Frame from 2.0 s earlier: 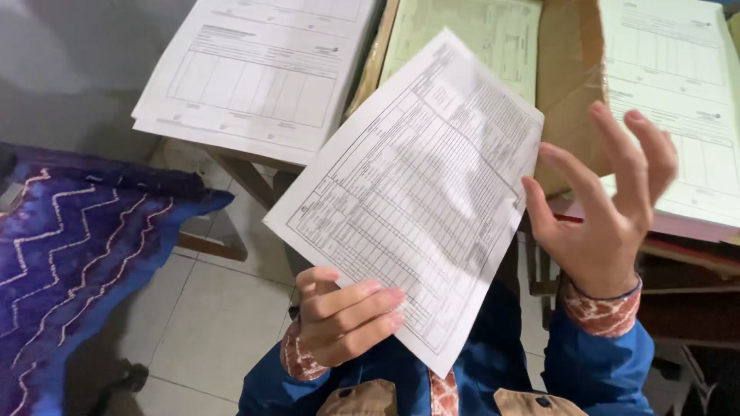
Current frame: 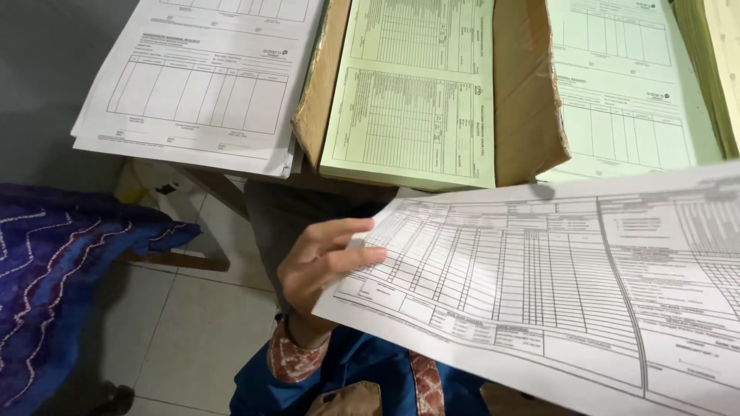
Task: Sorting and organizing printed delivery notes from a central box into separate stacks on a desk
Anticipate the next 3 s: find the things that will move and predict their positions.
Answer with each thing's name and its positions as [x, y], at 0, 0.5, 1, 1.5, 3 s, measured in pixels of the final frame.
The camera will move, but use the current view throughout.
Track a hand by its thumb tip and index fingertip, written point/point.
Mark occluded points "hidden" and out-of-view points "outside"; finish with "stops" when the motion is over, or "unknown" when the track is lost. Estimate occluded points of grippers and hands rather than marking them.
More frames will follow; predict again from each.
white form with dense grid: [578, 277] [569, 248] [562, 222] [500, 209] [416, 137]
left hand: [373, 280]/[383, 258] [381, 194]/[297, 142] [368, 146]/[382, 125] [362, 183]/[382, 169] [316, 220]/[301, 181]

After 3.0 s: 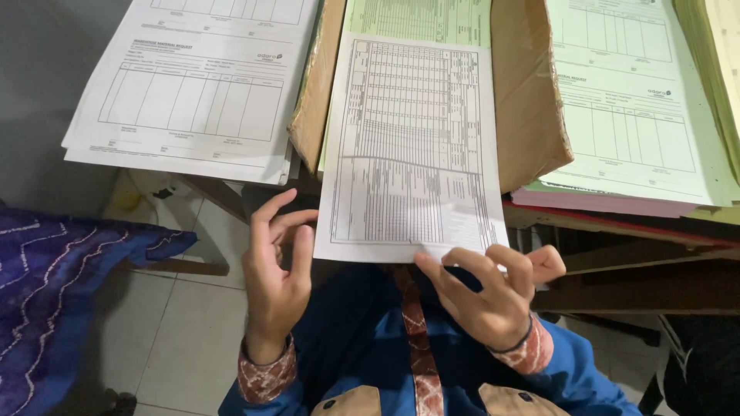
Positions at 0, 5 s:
white form with dense grid: [412, 148] [414, 69]
left hand: [311, 232]/[296, 193] [387, 222]/[389, 221]

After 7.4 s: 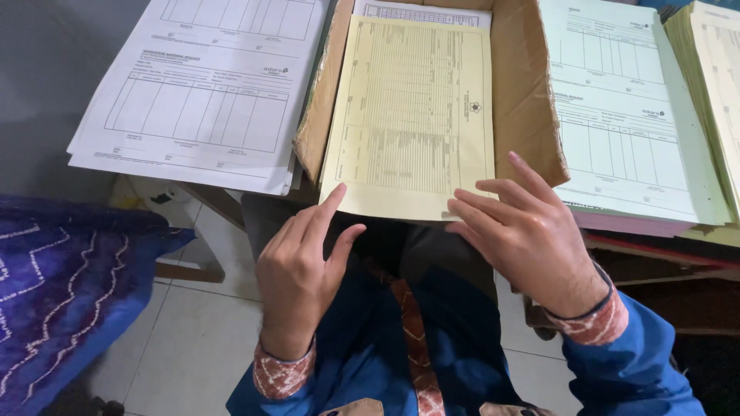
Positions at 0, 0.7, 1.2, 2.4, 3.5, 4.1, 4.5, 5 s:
yellow form with emblem: [413, 113] [421, 91] [418, 92] [418, 92] hidden hidden hidden hidden
green form with two tables: [610, 102] [610, 102] [627, 103] [453, 109] [414, 90] stops
white form with two tables: [208, 69] [208, 69] [208, 69] [208, 69] [208, 69] [208, 69] [206, 104] [333, 129]
left hand: [362, 225]/[341, 188] [398, 216]/[393, 182] [394, 216]/[389, 182] [375, 212]/[386, 198] [368, 208]/[358, 178] [293, 212]/[303, 186] [212, 203]/[224, 193] [392, 251]/[391, 259]
right hand: [449, 224]/[454, 208] [594, 172]/[589, 156] [626, 215]/[598, 187] [413, 225]/[404, 205] [426, 197]/[436, 180] [427, 201]/[435, 184] [429, 205]/[438, 162] [448, 232]/[502, 183]

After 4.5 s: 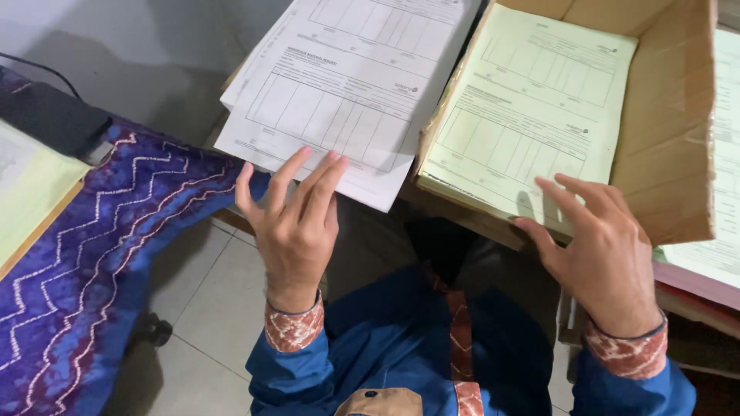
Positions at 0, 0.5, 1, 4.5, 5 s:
white form with two tables: [347, 79] [459, 123] [562, 152] [547, 110] [547, 110]
left hand: [327, 167]/[342, 160] [488, 253]/[488, 259] [563, 308]/[570, 303] [428, 209]/[410, 176] [425, 210]/[410, 177]
right hand: [520, 222]/[543, 181] [545, 251]/[631, 215] [613, 330]/[601, 308] unknown

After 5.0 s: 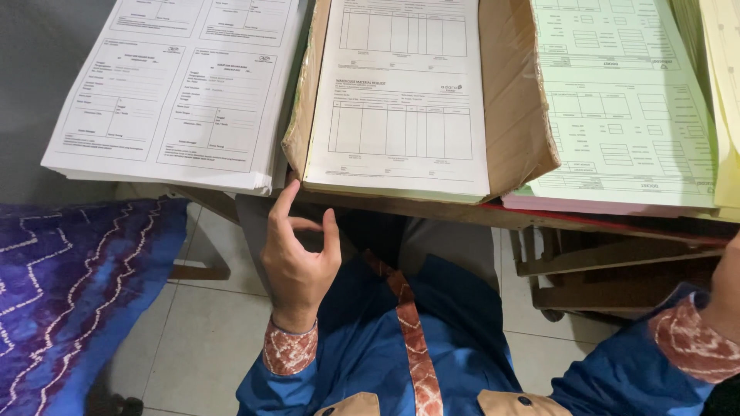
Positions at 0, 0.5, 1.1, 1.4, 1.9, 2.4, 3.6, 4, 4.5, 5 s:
yellow form with emblem: hidden [712, 83] [523, 127] [452, 124] [400, 112] [399, 87] [393, 79] stops
green form with small boxes: [615, 87] [615, 87] [615, 87] [615, 87] [615, 87] [615, 87] [617, 81] [543, 92] [453, 240] [471, 234]
left hand: [324, 212]/[293, 186] [328, 209]/[300, 184] [394, 209]/[390, 191] [363, 209]/[384, 200] [377, 236]/[374, 218] [404, 226]/[391, 188] [403, 226]/[405, 185] [391, 190]/[352, 145] [293, 227]/[244, 196] [426, 338]/[431, 330]

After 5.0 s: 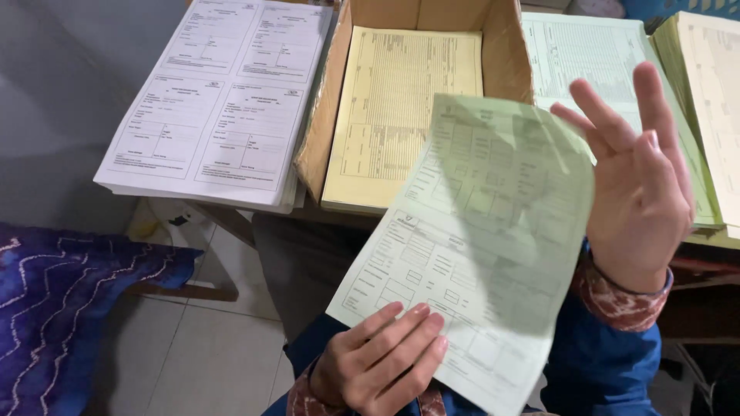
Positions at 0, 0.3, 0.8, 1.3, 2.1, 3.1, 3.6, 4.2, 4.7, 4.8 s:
green form with small boxes: [476, 248] [395, 244] [407, 180] [402, 129] [403, 121] [407, 40] stops
white form with four panels: [225, 90] [225, 90] [225, 90] [225, 90] [225, 90] [215, 116] [289, 128] [397, 155] [399, 142] [397, 133]
left hand: [434, 348]/[439, 342] [357, 351]/[372, 322] [413, 264]/[420, 261] [404, 228]/[398, 202] [331, 209]/[306, 202] [186, 209]/[199, 205] [342, 223]/[341, 230] [468, 281]/[464, 282] [426, 232]/[440, 222] [416, 220]/[433, 208]
right hand: [648, 142]/[645, 72] [627, 245]/[608, 231] [527, 258]/[524, 213] [473, 238]/[484, 223] [474, 221]/[475, 217] [473, 214]/[477, 209] [468, 216]/[472, 208] [490, 244]/[494, 233] [474, 257]/[484, 237] [471, 245]/[483, 233]

